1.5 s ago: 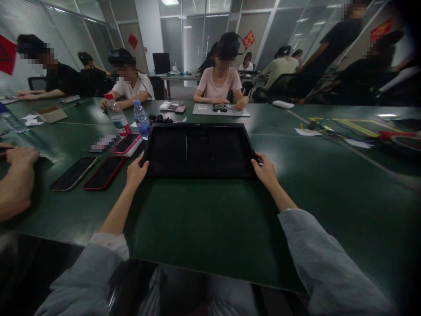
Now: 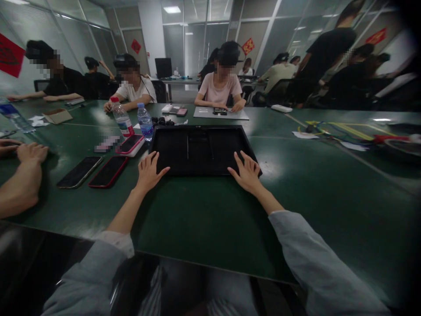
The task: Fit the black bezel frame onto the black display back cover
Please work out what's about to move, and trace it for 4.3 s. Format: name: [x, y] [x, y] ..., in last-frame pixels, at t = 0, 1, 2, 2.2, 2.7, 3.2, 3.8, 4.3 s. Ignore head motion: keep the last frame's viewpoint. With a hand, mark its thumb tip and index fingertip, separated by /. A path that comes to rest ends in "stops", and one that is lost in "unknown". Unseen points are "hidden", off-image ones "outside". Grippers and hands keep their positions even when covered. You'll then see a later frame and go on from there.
left hand: [168, 167]/[159, 153] [161, 161]/[153, 151] [151, 161]/[148, 154] stops
right hand: [230, 168]/[234, 153] [225, 165]/[228, 155] [232, 163]/[229, 163] [231, 163]/[228, 163] [231, 163]/[228, 163] [231, 164]/[228, 163] [232, 163]/[231, 158] [233, 165]/[231, 157]

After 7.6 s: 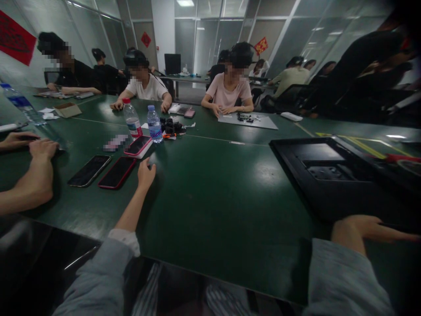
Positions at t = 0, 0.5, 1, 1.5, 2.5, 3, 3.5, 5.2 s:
black rectangular bezel frame: hidden hidden [257, 147] [211, 159] [206, 165] [206, 164] [204, 165] [217, 128]
left hand: [154, 165]/[150, 158] [155, 165]/[151, 157] [156, 160]/[154, 155] [155, 160]/[157, 161] [158, 165]/[156, 164] [160, 166]/[158, 161] [159, 164]/[159, 161] [170, 164]/[165, 164]

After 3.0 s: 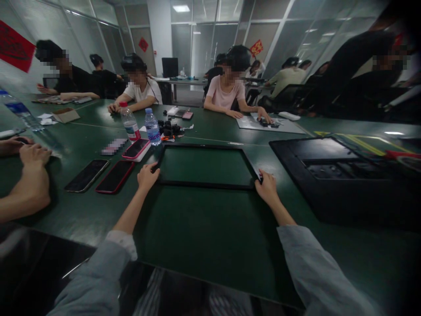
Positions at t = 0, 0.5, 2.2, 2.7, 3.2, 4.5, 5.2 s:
black rectangular bezel frame: [205, 165] [203, 166] [215, 129] [217, 123] [214, 142] [209, 157] [206, 160]
black display back cover: [337, 173] [337, 173] hidden [249, 159] [206, 161] stops
left hand: [158, 169]/[156, 163] [158, 166]/[158, 163] [168, 166]/[163, 167] [167, 164]/[161, 164] [173, 170]/[165, 168] [176, 176]/[171, 172] [172, 170]/[169, 171]

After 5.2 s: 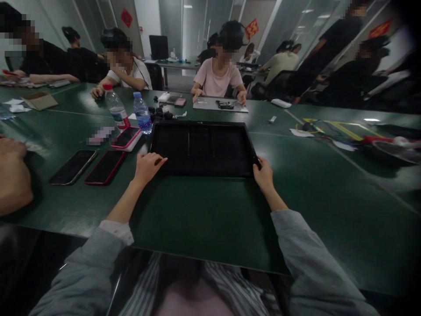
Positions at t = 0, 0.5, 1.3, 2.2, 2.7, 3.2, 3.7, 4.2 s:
left hand: [166, 159]/[163, 160] [150, 155]/[149, 151] [151, 153]/[148, 148] [149, 154]/[143, 152] [166, 158]/[158, 144] [171, 162]/[164, 148] [154, 153]/[148, 145] [149, 155]/[146, 151]
right hand: [253, 163]/[255, 156] [255, 163]/[256, 156] [253, 162]/[254, 155] [251, 163]/[253, 153] [237, 164]/[251, 148] [232, 165]/[241, 150] [243, 162]/[248, 151] [247, 161]/[252, 154]

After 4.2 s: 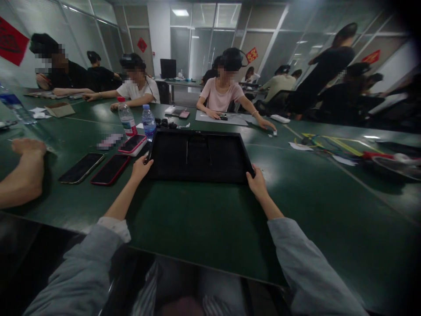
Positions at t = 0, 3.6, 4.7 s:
black rectangular bezel frame: [199, 155] [213, 147] [201, 165]
black display back cover: [199, 157] [324, 175] [324, 175]
right hand: [245, 171]/[250, 164] [260, 170]/[264, 161] [251, 176]/[250, 170]

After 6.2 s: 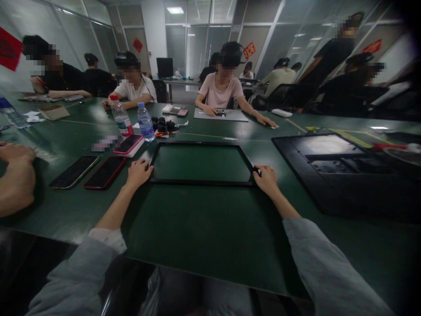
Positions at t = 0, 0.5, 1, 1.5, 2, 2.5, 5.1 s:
black rectangular bezel frame: [201, 162] [201, 162] [201, 162] [201, 162] [201, 162] [201, 162] [198, 70]
black display back cover: [334, 169] [334, 169] [334, 169] [334, 169] [334, 169] [334, 169] [252, 155]
left hand: [152, 166]/[150, 162] [152, 166]/[151, 162] [152, 165]/[152, 162] [151, 167]/[143, 164] [151, 167]/[144, 164] [161, 168]/[159, 160] [155, 153]/[152, 156]
right hand: [255, 172]/[254, 167] [255, 172]/[254, 167] [255, 172]/[254, 167] [255, 172]/[254, 167] [255, 172]/[254, 167] [255, 171]/[254, 167] [269, 184]/[287, 173]

